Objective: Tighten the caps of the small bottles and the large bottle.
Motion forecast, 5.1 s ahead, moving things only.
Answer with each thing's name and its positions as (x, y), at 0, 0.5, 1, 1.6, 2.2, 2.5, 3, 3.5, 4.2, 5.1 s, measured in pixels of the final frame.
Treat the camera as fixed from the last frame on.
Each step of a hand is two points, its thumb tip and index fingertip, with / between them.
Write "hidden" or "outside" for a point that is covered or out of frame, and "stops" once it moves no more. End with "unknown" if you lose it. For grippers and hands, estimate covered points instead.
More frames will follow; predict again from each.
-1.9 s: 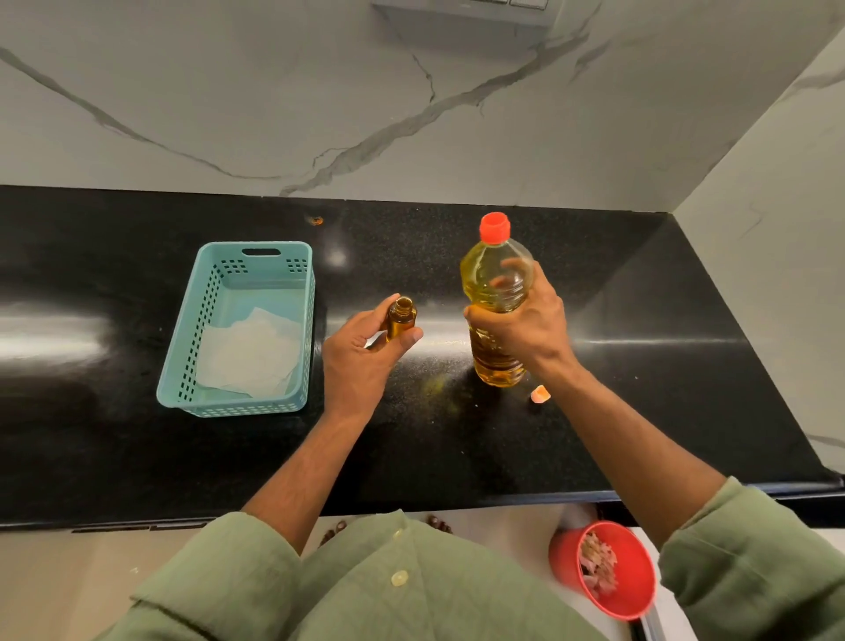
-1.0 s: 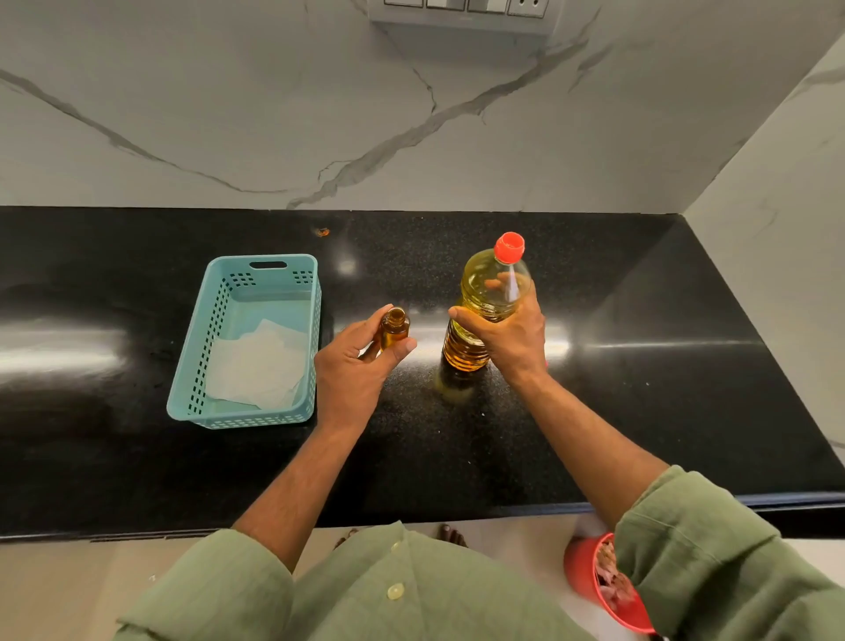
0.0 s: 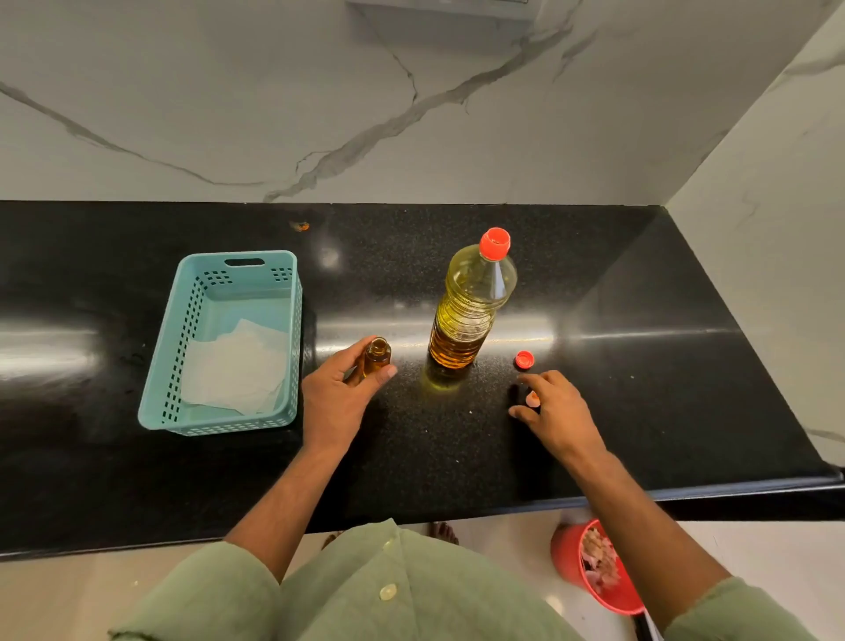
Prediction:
small pink cap: (533, 398) (446, 384) (405, 327) (387, 318) (374, 322) (372, 329) (384, 328) (374, 329) (364, 330) (365, 335)
left hand: (393, 373)/(375, 337) (394, 378)/(377, 344) (395, 370)/(381, 337) (393, 363)/(379, 332) (390, 358)/(377, 324) (390, 357)/(376, 324) (388, 362)/(374, 330) (388, 362)/(373, 330) (382, 357)/(369, 327) (380, 362)/(370, 331)
right hand: (513, 409)/(519, 378) (449, 375)/(434, 368) (403, 322)/(394, 315) (388, 317)/(383, 302) (383, 328)/(366, 303) (381, 333)/(365, 310) (392, 335)/(381, 312) (379, 331)/(369, 313) (367, 335)/(362, 315) (368, 336)/(372, 333)

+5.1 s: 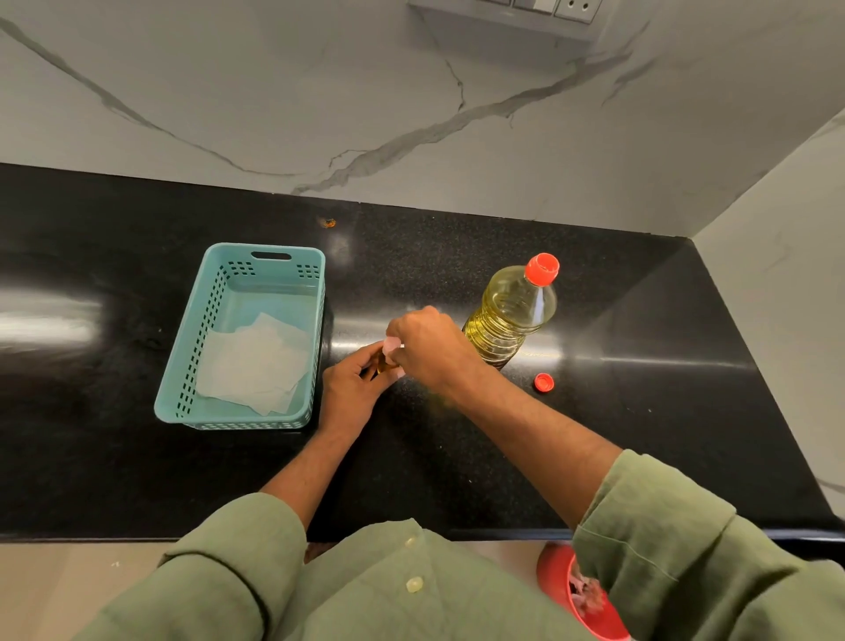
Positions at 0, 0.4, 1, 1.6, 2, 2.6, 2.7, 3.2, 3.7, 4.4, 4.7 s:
red bottle cap: (544, 382) (544, 382) (544, 382) (544, 382) (544, 382) (544, 382) (544, 382) (540, 380) (536, 378) (572, 232) (537, 258)
left hand: (402, 373)/(395, 340) (399, 370)/(394, 348) (400, 374)/(393, 350) (402, 375)/(395, 354) (397, 376)/(393, 355) (395, 374)/(393, 369) (394, 375)/(395, 367) (394, 393)/(360, 342) (519, 381)/(498, 320) (561, 326)/(532, 267) (564, 326)/(532, 265)
right hand: (395, 346)/(399, 344) (393, 365)/(378, 328) (395, 358)/(380, 334) (401, 357)/(388, 351) (391, 359)/(382, 344) (397, 354)/(393, 357) (395, 353)/(392, 357) (532, 394)/(525, 390) (532, 380)/(535, 353) (589, 243)/(592, 230) (549, 271)/(552, 259)

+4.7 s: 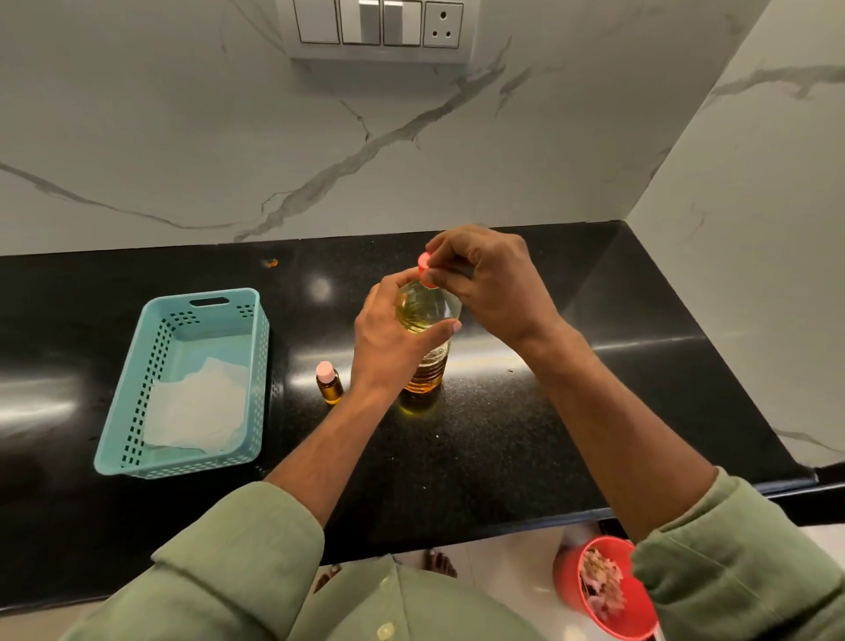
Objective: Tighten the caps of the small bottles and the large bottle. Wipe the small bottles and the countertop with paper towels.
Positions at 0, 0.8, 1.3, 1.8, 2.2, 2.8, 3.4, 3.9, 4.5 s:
large clear oil bottle: (426, 321) (428, 322) (426, 323) (424, 323) (426, 324) (426, 324) (428, 323) (425, 324) (405, 222)
red bottle cap: (425, 262) (433, 266) (429, 267) (430, 270) (429, 268) (431, 267) (434, 267) (432, 267) (404, 153)
left hand: (460, 320)/(422, 269) (459, 326)/(424, 279) (458, 322)/(421, 271) (457, 325)/(420, 274) (459, 323)/(422, 274) (462, 324)/(423, 273) (444, 341)/(411, 271) (426, 369)/(402, 321) (411, 263)/(384, 216)
right hand: (432, 271)/(434, 260) (407, 267)/(445, 254) (435, 279)/(423, 257) (433, 278)/(419, 254) (430, 273)/(427, 256) (426, 276)/(429, 261) (430, 349)/(472, 302) (403, 372)/(431, 334) (394, 267)/(417, 239)

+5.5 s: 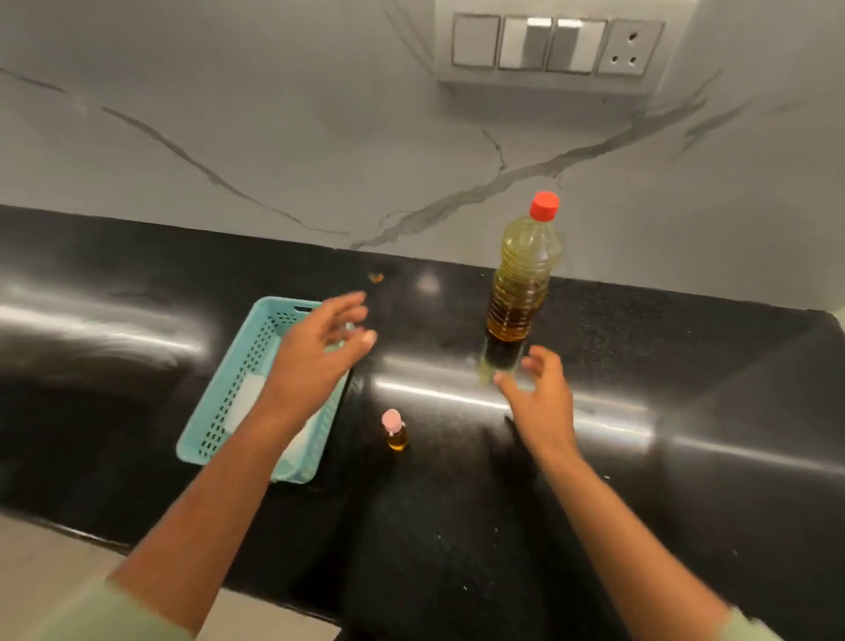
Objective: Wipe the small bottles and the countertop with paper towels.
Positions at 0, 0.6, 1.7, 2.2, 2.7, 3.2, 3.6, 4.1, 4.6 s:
single white paper towel: (248, 403) (248, 403) (266, 407) (263, 405) (241, 426) (243, 427) (250, 424) (239, 423) (177, 329)
stack of white paper towels: (246, 407) (246, 407) (272, 407) (274, 403) (274, 420) stops
left hand: (371, 338)/(366, 295) (293, 444)/(281, 410) (296, 456)/(291, 430) (277, 416)/(278, 417) (272, 432)/(271, 434) (253, 433)/(240, 398) (263, 449)/(253, 424) (258, 452)/(247, 382) (237, 394)/(241, 378)
right hand: (499, 377)/(531, 348) (374, 470)/(380, 432) (404, 482)/(416, 450) (404, 482)/(413, 454) (273, 402)/(257, 388) (279, 395)/(274, 386) (297, 385)/(292, 377) (276, 381)/(286, 369) (237, 297)/(253, 297)

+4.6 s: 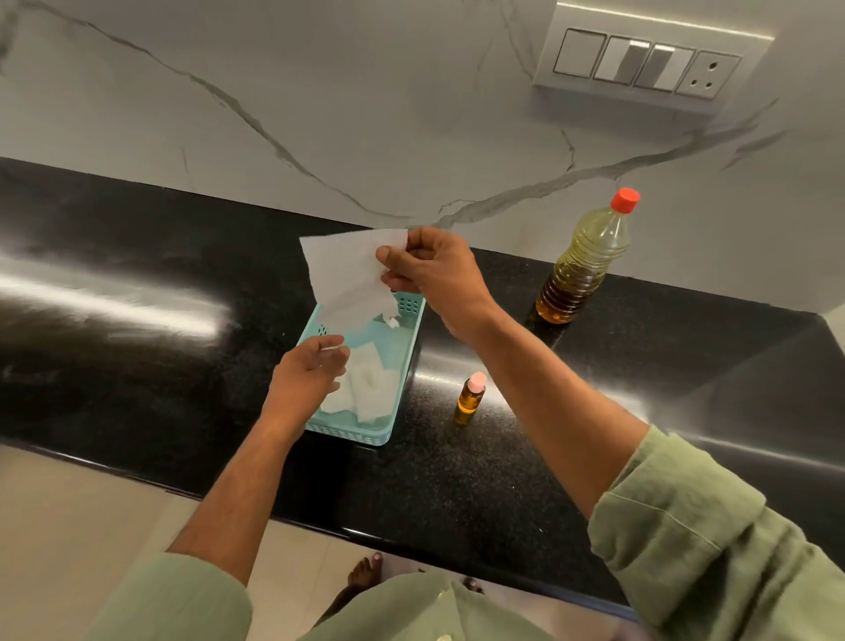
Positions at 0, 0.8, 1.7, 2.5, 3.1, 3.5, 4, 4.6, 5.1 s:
small amber bottle: (470, 398) (470, 398) (470, 398) (485, 386) (503, 391) (506, 388) (522, 384) (538, 364) (530, 374)
small pink cap: (477, 382) (477, 382) (477, 382) (491, 367) (505, 359) (515, 352) (530, 343) (572, 325) (561, 327)
single white paper towel: (353, 275) (460, 397) (546, 446) (505, 376) (516, 350) (521, 361) (534, 349) (548, 346) (544, 351)
left hand: (347, 350)/(343, 337) (459, 404)/(469, 384) (485, 443)/(458, 410) (491, 404)/(504, 379) (509, 386)/(508, 330) (520, 399)/(500, 321) (529, 393)/(505, 330) (536, 417)/(521, 384) (509, 378)/(542, 389)
right hand: (385, 254)/(390, 257) (479, 438)/(486, 426) (555, 450)/(550, 429) (520, 378)/(510, 351) (520, 361)/(522, 332) (539, 362)/(535, 339) (536, 367)/(528, 345) (563, 341)/(547, 327) (556, 344)/(531, 332)

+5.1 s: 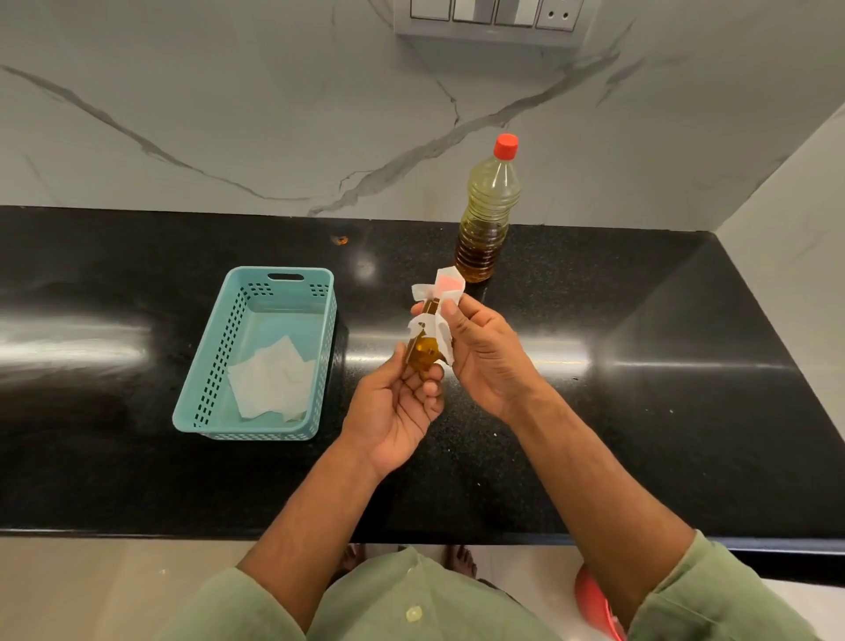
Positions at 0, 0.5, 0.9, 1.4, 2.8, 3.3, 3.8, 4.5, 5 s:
small amber bottle: (428, 338) (425, 336) (419, 331) (399, 345) (399, 375) (402, 376) (398, 377) (374, 358) (359, 343)
small pink cap: (448, 286) (440, 288) (413, 288) (376, 318) (387, 349) (388, 351) (383, 352) (358, 335) (342, 320)
single white paper towel: (438, 312) (440, 313) (428, 352) (414, 369) (568, 391) (574, 388) (509, 371) (410, 382) (487, 337)
left hand: (410, 346)/(441, 351) (407, 346)/(433, 351) (411, 345)/(442, 348) (391, 309)/(386, 301) (398, 356)/(392, 332) (398, 358)/(390, 335) (393, 359)/(385, 334) (370, 337)/(361, 316) (356, 323)/(344, 301)
right hand: (444, 304)/(424, 296) (438, 311)/(428, 291) (424, 347)/(409, 322) (405, 358)/(394, 344) (568, 401)/(581, 380) (527, 395)/(565, 372) (461, 379)/(497, 345) (368, 421)/(391, 372) (452, 358)/(479, 330)

